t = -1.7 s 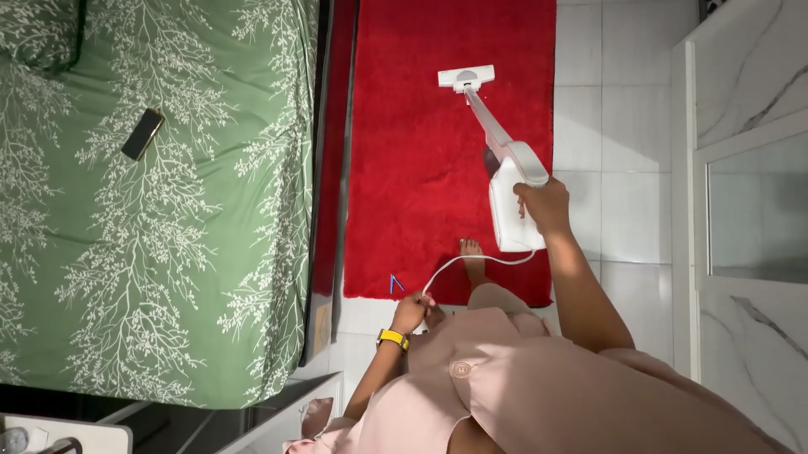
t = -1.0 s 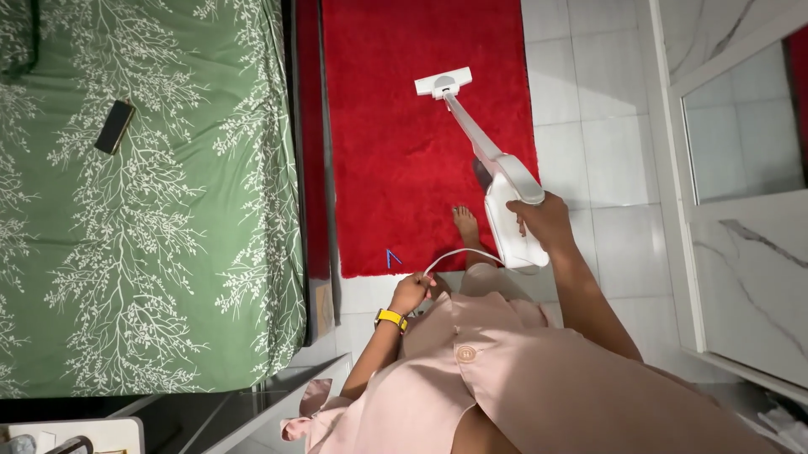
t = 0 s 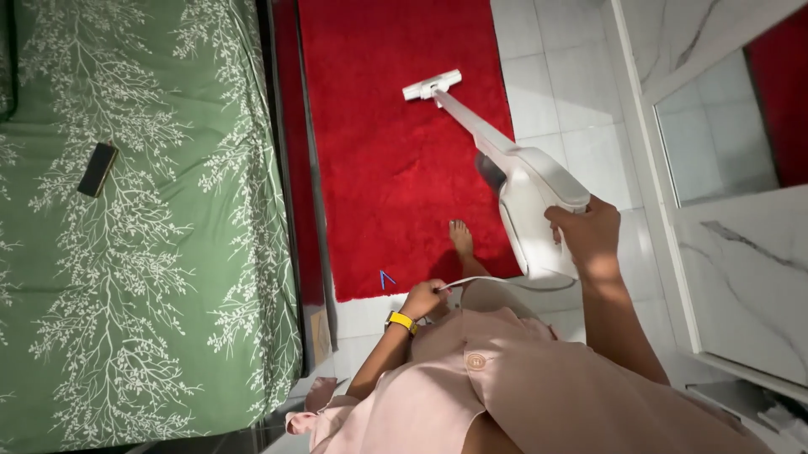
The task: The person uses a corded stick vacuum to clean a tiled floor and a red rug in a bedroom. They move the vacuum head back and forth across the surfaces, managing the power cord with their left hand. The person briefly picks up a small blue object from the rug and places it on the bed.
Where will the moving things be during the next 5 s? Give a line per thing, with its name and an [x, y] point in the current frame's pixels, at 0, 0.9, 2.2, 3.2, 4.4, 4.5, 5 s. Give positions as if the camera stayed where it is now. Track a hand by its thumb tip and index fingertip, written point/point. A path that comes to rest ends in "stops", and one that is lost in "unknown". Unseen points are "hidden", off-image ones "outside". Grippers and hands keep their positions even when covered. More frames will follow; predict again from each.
white stick vacuum cleaner: [519, 179] outside [483, 118] [521, 221] outside outside [516, 48]
white vacuum power cord: [495, 280] [483, 135] [487, 234] [502, 313] [498, 123] [499, 129] [500, 173]
left hand: [450, 291]/[452, 291] [461, 187]/[455, 184] [448, 256]/[449, 258] [464, 308]/[465, 308] [481, 159]/[473, 162] [474, 160]/[467, 166] [468, 192]/[464, 200]
right hand: [551, 217]/[555, 223] [488, 2]/[491, 4] [496, 142]/[500, 145] [543, 255]/[550, 264] [512, 12]/[515, 15] [513, 18]/[517, 22] [525, 73]/[530, 77]

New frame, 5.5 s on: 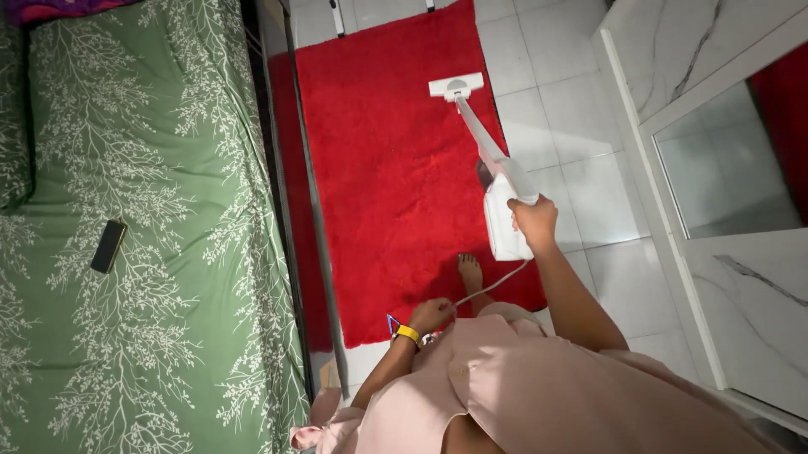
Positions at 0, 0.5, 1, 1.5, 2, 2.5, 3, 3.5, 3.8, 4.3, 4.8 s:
white stick vacuum cleaner: [500, 182] [494, 240] [498, 305] [516, 345] [449, 261] [361, 127] [354, 119] [379, 157] [400, 199] [423, 273] [443, 327]
white vacuum power cord: [492, 286] [488, 331] [483, 380] [515, 410] [482, 339] [418, 228] [408, 214] [431, 247] [442, 284] [460, 345] [469, 385]
left hand: [456, 306]/[456, 307] [449, 345]/[451, 346] [455, 382]/[454, 378] [478, 395]/[480, 394] [434, 342]/[437, 338] [392, 265]/[395, 265] [388, 252]/[389, 251] [400, 279]/[402, 277] [409, 307]/[410, 305] [422, 359]/[423, 353] [437, 396]/[437, 389]
right hand: [511, 205]/[516, 207] [503, 262]/[505, 268] [505, 335]/[509, 340] [539, 385]/[553, 394] [478, 290]/[483, 294] [389, 148]/[392, 150] [369, 132]/[379, 135] [397, 174]/[408, 174] [416, 220]/[428, 216] [445, 298]/[452, 300] [464, 357]/[471, 360]

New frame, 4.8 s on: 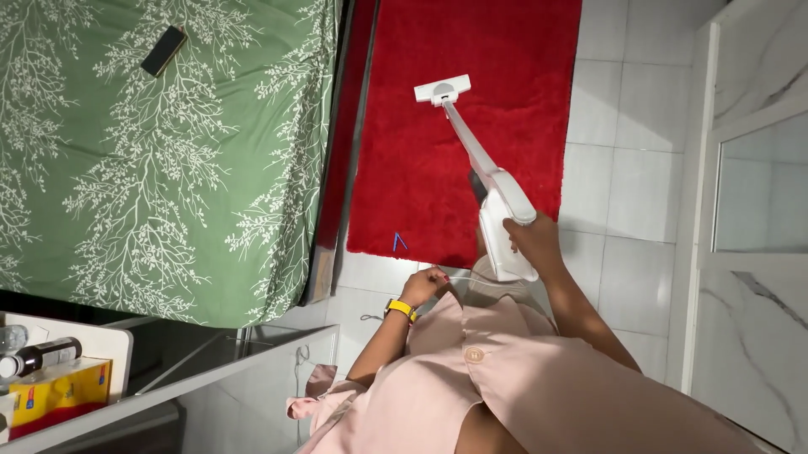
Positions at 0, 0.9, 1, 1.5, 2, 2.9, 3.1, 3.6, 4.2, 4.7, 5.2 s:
white stick vacuum cleaner: [495, 193] [559, 246] [571, 259] [579, 286] [594, 299] [596, 298] [595, 296] [592, 287] [600, 282] [596, 232] [584, 167]
white vacuum power cord: [481, 280] [549, 329] [552, 333] [556, 354] [571, 368] [566, 365] [568, 365] [573, 364] [568, 355] [568, 330] [617, 318]
left hand: [447, 280]/[448, 277] [508, 312]/[513, 308] [519, 323]/[520, 320] [534, 351]/[536, 347] [541, 361]/[542, 356] [539, 354]/[538, 349] [541, 354]/[538, 349] [540, 351]/[538, 345] [539, 343]/[537, 338] [526, 319]/[521, 315] [491, 263]/[489, 264]
right hand: [505, 226]/[511, 232] [574, 278]/[581, 284] [583, 290]/[591, 295] [601, 329]/[590, 318] [611, 355]/[612, 333] [604, 348]/[613, 336] [604, 344]/[614, 333] [606, 335]/[614, 323] [623, 321]/[631, 322] [627, 272]/[638, 283] [640, 215]/[652, 221]

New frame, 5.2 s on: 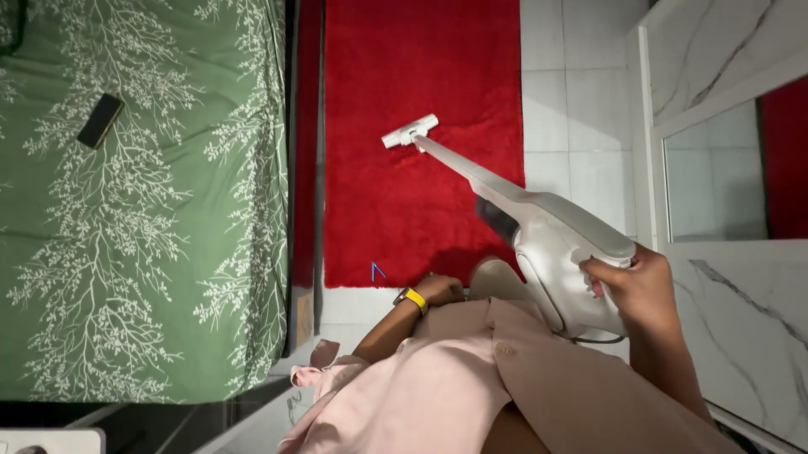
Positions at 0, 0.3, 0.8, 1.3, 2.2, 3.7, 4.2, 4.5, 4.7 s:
white stick vacuum cleaner: [530, 224] [506, 137] outside [456, 8] [456, 179] [514, 344] [518, 321] [512, 293] [505, 255]
white vacuum power cord: [587, 340] [485, 251] [471, 135] [467, 127] [445, 271] [463, 441] stops
left hand: [463, 299]/[461, 299] [452, 261]/[451, 262] [440, 195]/[434, 206] [438, 178]/[431, 191] [424, 277]/[416, 280] [567, 407]/[550, 394] [572, 389]/[555, 368] [566, 360]/[550, 343] [556, 324]/[543, 306]
right hand: [587, 270]/[598, 276] [541, 184]/[548, 188] [482, 18]/[489, 20] [467, 28]/[474, 31] [466, 211]/[476, 208] [518, 371]/[525, 368] [534, 372]/[538, 367] [533, 344]/[535, 342] [530, 313]/[527, 312]

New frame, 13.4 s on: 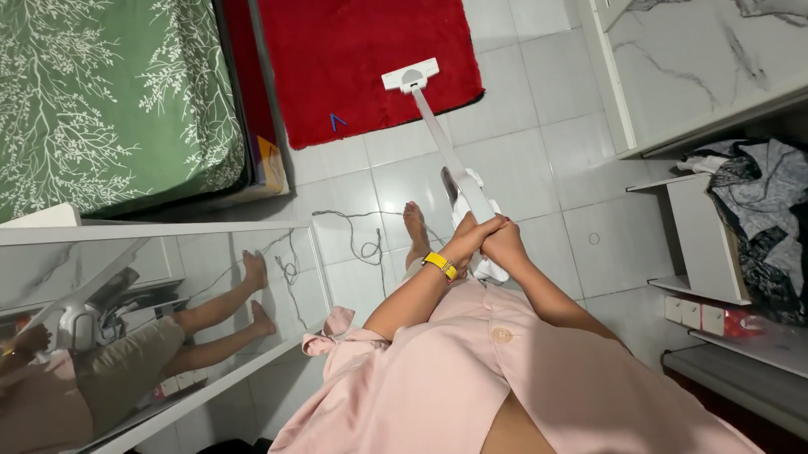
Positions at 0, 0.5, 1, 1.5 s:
white stick vacuum cleaner: [463, 184] [482, 201] [487, 191] [480, 133]
left hand: [511, 217]/[494, 218] [534, 237]/[515, 236] [560, 241]/[529, 238] [546, 177]/[515, 181]
right hand: [484, 216]/[491, 214] [505, 238]/[512, 235] [511, 248]/[518, 242] [499, 205]/[509, 196]

